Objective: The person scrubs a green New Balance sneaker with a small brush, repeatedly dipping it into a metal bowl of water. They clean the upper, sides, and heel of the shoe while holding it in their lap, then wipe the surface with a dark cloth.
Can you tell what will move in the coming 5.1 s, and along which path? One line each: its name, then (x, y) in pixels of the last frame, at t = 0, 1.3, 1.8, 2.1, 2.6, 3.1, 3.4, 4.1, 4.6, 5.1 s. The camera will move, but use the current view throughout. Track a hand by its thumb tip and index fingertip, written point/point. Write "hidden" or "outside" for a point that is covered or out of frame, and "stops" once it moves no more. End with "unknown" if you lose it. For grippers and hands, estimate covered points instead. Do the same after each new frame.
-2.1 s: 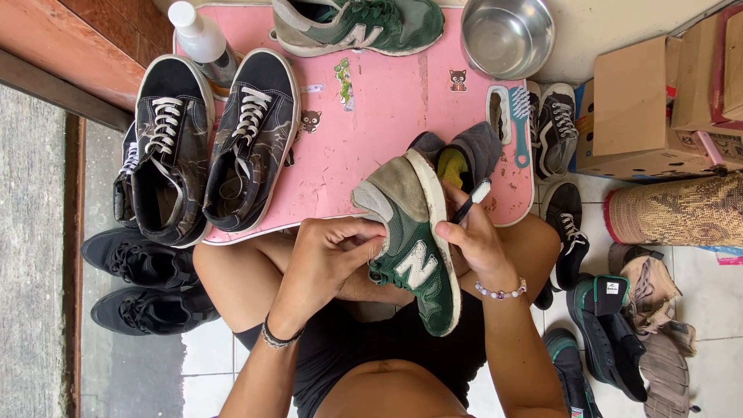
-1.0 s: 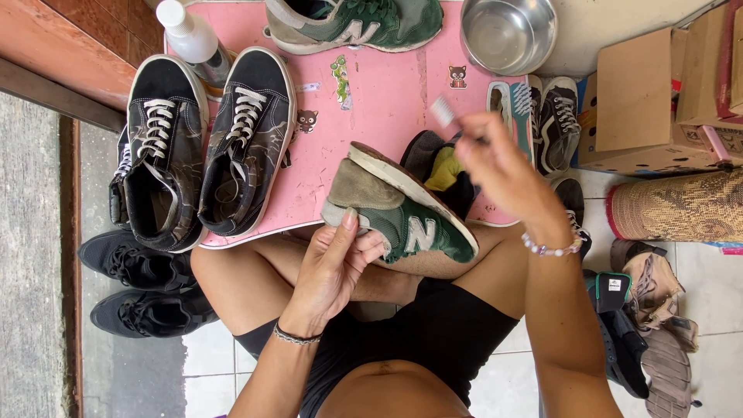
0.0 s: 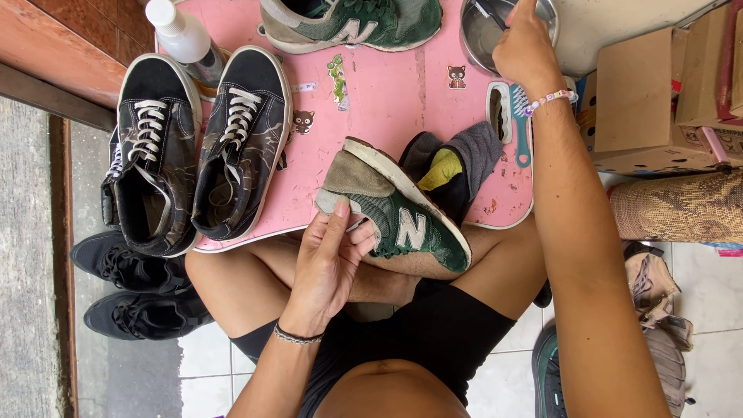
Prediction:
green New Balance sneaker: (392, 209) (398, 209) (402, 209) (401, 209) (400, 209) (396, 207) (394, 205) (389, 202) (380, 193) (379, 194)
black toothbrush: (497, 20) (515, 46) (519, 55) (443, 204) (404, 217) (416, 213) (439, 209) (422, 210) (522, 61) (493, 19)
left hand: (339, 212)/(353, 206) (346, 215)/(359, 208) (357, 224)/(371, 213) (360, 227)/(370, 226) (369, 232)/(382, 222) (361, 226)/(373, 224) (351, 222)/(361, 223) (343, 214)/(345, 228) (326, 212)/(336, 198) (319, 211)/(330, 199)
right hand: (514, 37)/(517, 9) (527, 71)/(531, 57) (525, 83)/(531, 69) (459, 210)/(461, 206) (423, 221)/(423, 227) (430, 217)/(428, 223) (455, 212)/(454, 218) (433, 216)/(433, 222) (531, 82)/(537, 72) (510, 37)/(507, 21)

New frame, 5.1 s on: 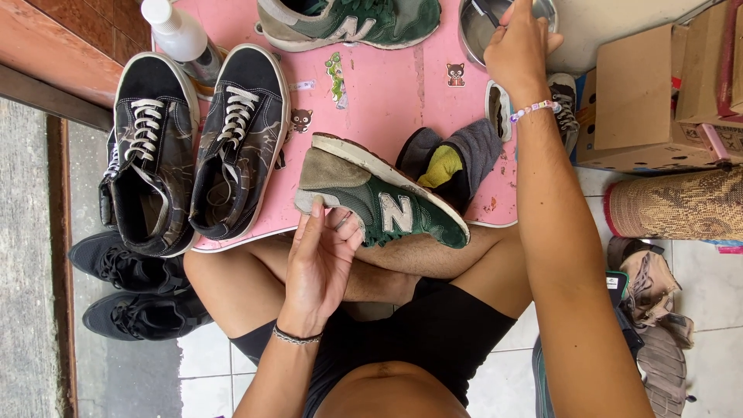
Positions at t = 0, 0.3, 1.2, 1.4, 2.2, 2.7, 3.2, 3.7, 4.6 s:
green New Balance sneaker: (376, 194) (377, 194) (376, 194) (377, 196) (376, 176) (380, 172) (377, 176) stops
black toothbrush: (490, 16) (487, 19) (496, 12) (511, 31) (435, 205) (414, 229) (401, 227) (409, 233) (390, 233)
left hand: (316, 212)/(326, 200) (316, 210)/(328, 200) (317, 209)/(327, 198) (317, 212)/(328, 202) (324, 229)/(334, 217) (349, 232)/(351, 205) (347, 232)/(351, 215) (340, 231)/(346, 213) (332, 229)/(339, 210)
right hand: (507, 34)/(504, 18) (506, 38)/(504, 14) (510, 27)/(505, 9) (521, 56)/(521, 44) (449, 240)/(455, 224) (422, 254)/(426, 245) (407, 253)/(410, 246) (411, 249)/(411, 242) (396, 252)/(399, 242)

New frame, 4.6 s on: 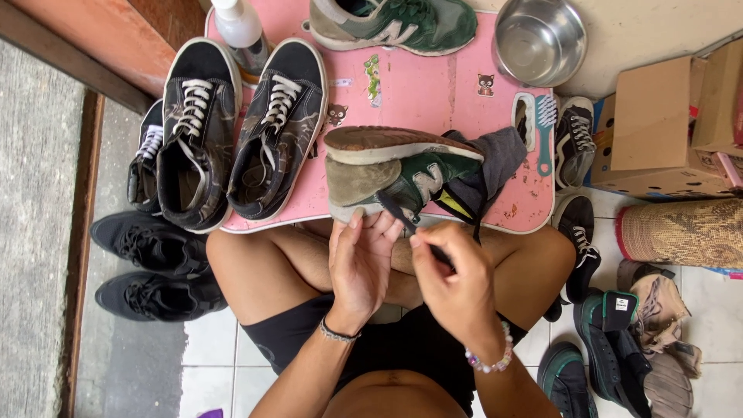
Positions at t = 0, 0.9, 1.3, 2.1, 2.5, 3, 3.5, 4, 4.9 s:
green New Balance sneaker: (398, 174) (383, 192) (382, 206) (378, 203) (373, 207) (380, 209) (376, 198) (393, 193) (390, 190)
black toothbrush: (412, 228) (427, 206) (418, 219) (409, 227) (414, 224) (424, 228) (455, 213) (527, 38) (526, 32)
left hand: (357, 221)/(365, 203) (324, 221)/(334, 206) (320, 217)/(342, 205) (318, 206)/(336, 208) (322, 201)/(338, 191) (334, 197)/(351, 198) (333, 187)/(352, 183) (347, 184)/(365, 176) (363, 188)/(360, 179)
right hand: (416, 247)/(420, 237) (453, 216)/(448, 219) (448, 220)/(443, 229) (431, 244)/(432, 240) (439, 240)/(444, 237) (450, 246)/(454, 247) (468, 230)/(467, 229) (538, 48)/(539, 46) (535, 41)/(534, 39)

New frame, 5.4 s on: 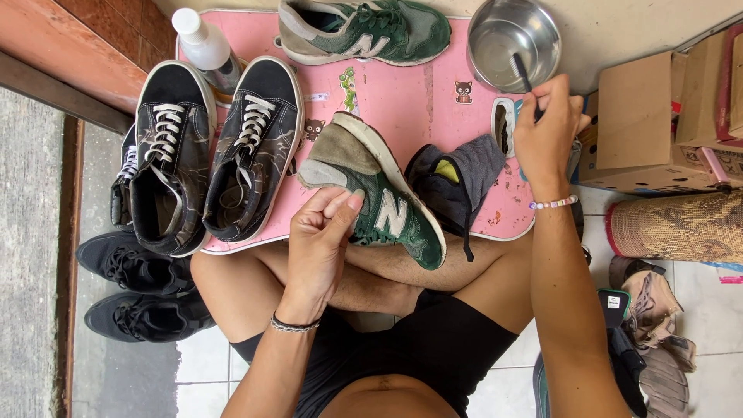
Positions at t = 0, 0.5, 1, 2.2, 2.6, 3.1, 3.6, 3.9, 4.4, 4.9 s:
black toothbrush: (526, 81) (410, 219) (420, 214) (409, 233) (409, 235) (409, 234) (424, 218) (410, 239) (415, 235) (424, 221)
left hand: (354, 205)/(350, 192) (361, 207)/(365, 195) (362, 208)/(367, 195) stops
right hand: (529, 100)/(531, 96) (433, 226)/(431, 240) (441, 218)/(449, 243) (431, 236)/(449, 261) (429, 238)/(447, 259) (431, 236)/(448, 257) (450, 219)/(467, 251) (433, 241)/(450, 267) (436, 237)/(460, 263) (448, 224)/(462, 252)

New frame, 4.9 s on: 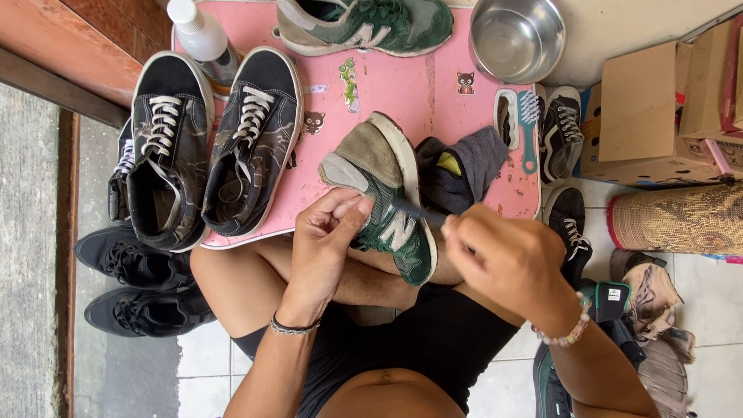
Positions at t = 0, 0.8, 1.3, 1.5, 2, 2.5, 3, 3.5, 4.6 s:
green New Balance sneaker: (382, 197) (386, 205) (386, 196) (385, 196) (392, 206) (382, 215) (385, 214) (407, 244) (396, 168)
black toothbrush: (427, 216) (479, 178) (403, 230) (403, 234) (423, 226) (469, 190) (451, 207) (466, 205) (436, 254)
dark grey and yellow cloth: (460, 170) (455, 185) (443, 182) (439, 185) (443, 182) (460, 178) stops
left hand: (369, 205)/(373, 194) (365, 201)/(367, 188) (371, 200)/(372, 186) (373, 200)/(375, 187) (375, 205)/(378, 191) (394, 201)/(373, 213) (382, 201)/(371, 229) (393, 238)/(383, 256) (385, 220)/(394, 210)
right hand: (452, 219)/(466, 247) (463, 183)/(461, 179) (401, 227)/(393, 215) (400, 230)/(388, 222) (417, 224)/(402, 215) (448, 195)/(455, 174) (434, 214)/(429, 194) (450, 277)/(440, 190) (409, 248)/(432, 204)

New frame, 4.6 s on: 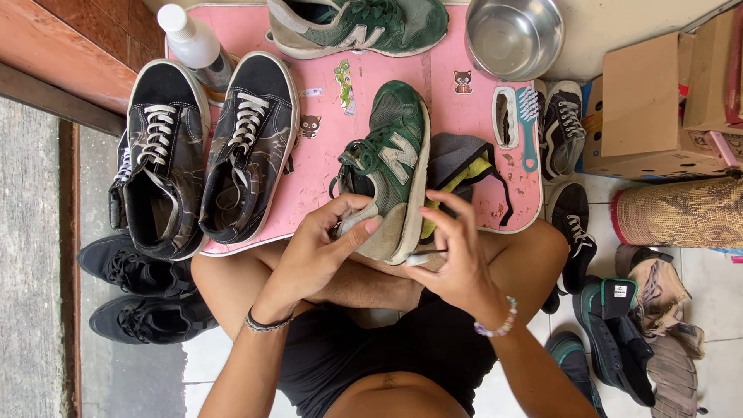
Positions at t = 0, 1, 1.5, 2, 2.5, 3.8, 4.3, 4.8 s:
green New Balance sneaker: (388, 172) (382, 154) (379, 154) (379, 152) (374, 157) (387, 168) stops
black toothbrush: (432, 257) (497, 25) (496, 26) (495, 26) (523, 44) (408, 204) (410, 197) (419, 185)
left hand: (378, 225)/(387, 214) (346, 204)/(368, 191) (344, 204)/(367, 192) (348, 204)/(367, 191) (330, 197)/(362, 189) (356, 214)/(377, 201) stops
right hand: (404, 252)/(426, 207) (517, 47)/(517, 24) (519, 47)/(511, 27) (517, 47)/(509, 33) (529, 76)/(531, 58) (413, 177)/(430, 185) (421, 170)/(438, 179) (432, 155)/(441, 162)

